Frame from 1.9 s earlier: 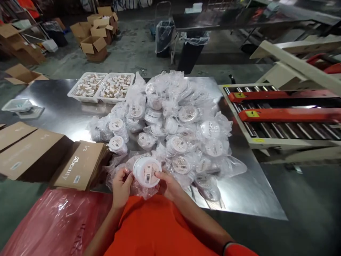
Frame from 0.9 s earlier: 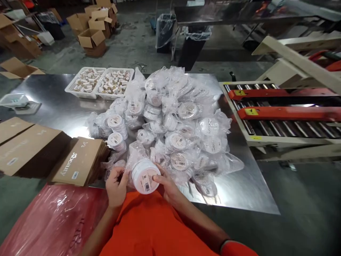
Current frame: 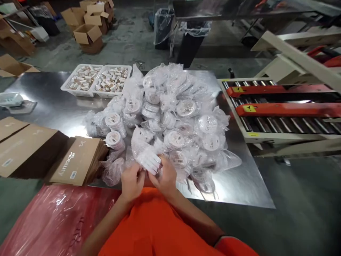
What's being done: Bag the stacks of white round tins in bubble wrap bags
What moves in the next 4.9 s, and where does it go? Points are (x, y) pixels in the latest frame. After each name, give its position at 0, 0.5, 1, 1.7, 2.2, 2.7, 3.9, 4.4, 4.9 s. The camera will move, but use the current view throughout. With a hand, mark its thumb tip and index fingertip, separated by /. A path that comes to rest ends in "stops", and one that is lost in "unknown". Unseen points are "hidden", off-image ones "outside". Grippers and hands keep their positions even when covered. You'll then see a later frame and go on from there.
stack of white round tins: (149, 161) (145, 159) (146, 160) (146, 173) (144, 168) (142, 167) (138, 122) stops
bubble wrap bag: (142, 149) (140, 154) (141, 157) (144, 169) (143, 167) (141, 166) (137, 122) stops
left hand: (140, 169)/(141, 174) (140, 166)/(140, 174) (137, 163)/(137, 171) (134, 165)/(132, 171) (132, 171)/(130, 177) (132, 171)/(130, 178) (122, 174)/(119, 168) (120, 174)/(118, 173) (138, 169)/(132, 174)
right hand: (150, 170)/(156, 156) (145, 165)/(149, 151) (148, 170)/(146, 153) (149, 163)/(150, 169) (154, 162)/(152, 164) (153, 164)/(149, 165) (143, 123)/(139, 117) (133, 157)/(132, 160) (135, 157)/(140, 161)

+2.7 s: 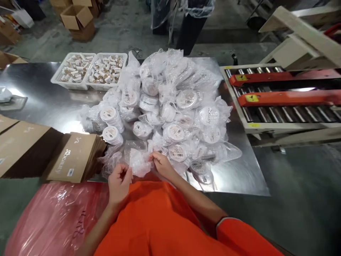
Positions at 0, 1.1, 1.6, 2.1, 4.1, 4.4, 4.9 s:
stack of white round tins: (140, 164) (136, 116) stops
bubble wrap bag: (140, 163) (135, 116) stops
stack of white round tins: (111, 135) (111, 135) (111, 135) (111, 135) (128, 179) (140, 166) (143, 167)
bubble wrap bag: hidden (134, 156) (128, 159) (136, 158) (120, 157) (134, 155) (134, 157)
left hand: (130, 168)/(128, 175) (121, 168)/(118, 163) (120, 169)/(118, 168) (136, 166)/(131, 170) (126, 166)/(125, 167) (123, 166)/(122, 168) (125, 161)/(127, 166)
right hand: (152, 159)/(148, 160) (141, 117)/(137, 110) (131, 153)/(131, 155) (133, 153)/(139, 157) (141, 184)/(133, 165) (146, 170)/(147, 158) (149, 168)/(145, 163)

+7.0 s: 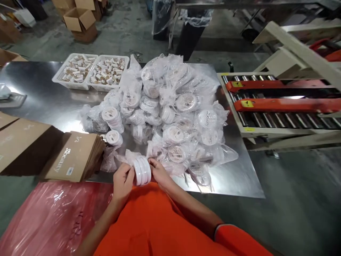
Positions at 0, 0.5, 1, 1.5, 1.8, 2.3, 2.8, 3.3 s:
stack of white round tins: (141, 171) (140, 166) (141, 167) (134, 156) (143, 138) (140, 148) (134, 127) (134, 127)
bubble wrap bag: (134, 165) (136, 158) (137, 164) (131, 154) (142, 137) (138, 149) (132, 126) (132, 126)
bubble wrap bag: hidden hidden hidden hidden hidden hidden (140, 161) (133, 154)
left hand: (131, 167)/(128, 177) (131, 171)/(126, 182) (131, 172)/(128, 183) (137, 162)/(136, 171) (130, 165)/(131, 161) (135, 168)/(134, 162) (135, 165)/(137, 165) (130, 158)/(130, 156)
right hand: (145, 161)/(149, 166) (151, 160)/(151, 163) (151, 157)/(151, 160) (140, 169)/(137, 164) (148, 134)/(145, 135) (145, 147)/(143, 149) (140, 140)/(139, 142) (139, 157)/(140, 147)

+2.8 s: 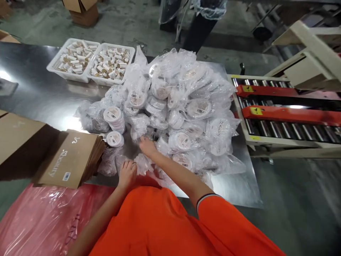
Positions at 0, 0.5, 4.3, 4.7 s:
stack of white round tins: (115, 139) (115, 139) (145, 163) (143, 175)
bubble wrap bag: (142, 165) (135, 160) (132, 163) (126, 161)
left hand: (137, 170)/(138, 169) (132, 163)/(132, 160) (123, 171)/(123, 172) (124, 171)/(126, 182)
right hand: (143, 143)/(142, 145) (143, 164)/(143, 152) (151, 172)/(149, 161) (143, 196)/(141, 172)

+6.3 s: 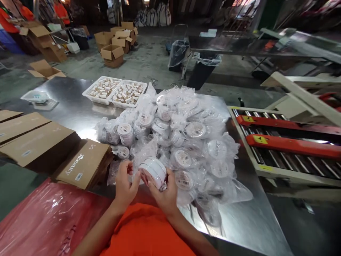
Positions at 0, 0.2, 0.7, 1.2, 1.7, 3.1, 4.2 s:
stack of white round tins: (154, 173) (157, 174) (159, 170) (156, 174) (167, 164) (146, 187) (153, 151)
bubble wrap bag: (145, 156) (151, 156) (150, 159) (148, 155) (154, 157) (147, 185) (152, 151)
left hand: (138, 171)/(135, 167) (139, 164)/(135, 158) (142, 171)/(141, 178) (145, 172)/(143, 181) (153, 173)/(155, 179) (135, 188)/(133, 186) (135, 185)/(133, 182)
right hand: (151, 179)/(162, 167) (154, 182)/(163, 169) (158, 176)/(169, 166) (153, 182)/(160, 167) (162, 171)/(178, 161) (155, 177)/(156, 182) (158, 146)/(155, 145)

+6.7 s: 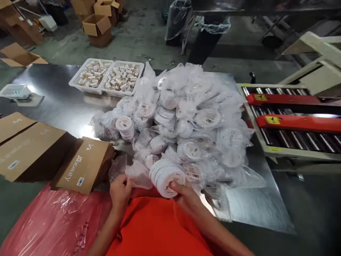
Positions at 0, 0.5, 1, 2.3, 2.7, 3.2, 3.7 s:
stack of white round tins: (167, 178) (168, 189) (166, 182) (161, 192) (164, 187) (157, 190) (151, 190)
bubble wrap bag: (136, 174) (139, 171) (150, 178) (152, 169) (157, 165) (151, 177) (148, 184)
left hand: (129, 176)/(127, 187) (133, 175)/(134, 185) (144, 193)/(144, 197) (143, 185)/(144, 183) (153, 192)/(156, 192) (156, 182)/(153, 186) (143, 179)/(137, 179)
right hand: (169, 183)/(165, 174) (172, 186)/(167, 183) (167, 178)/(166, 174) (156, 198)/(160, 179) (162, 191)/(165, 175) (163, 182)/(160, 174) (157, 183)/(156, 184)

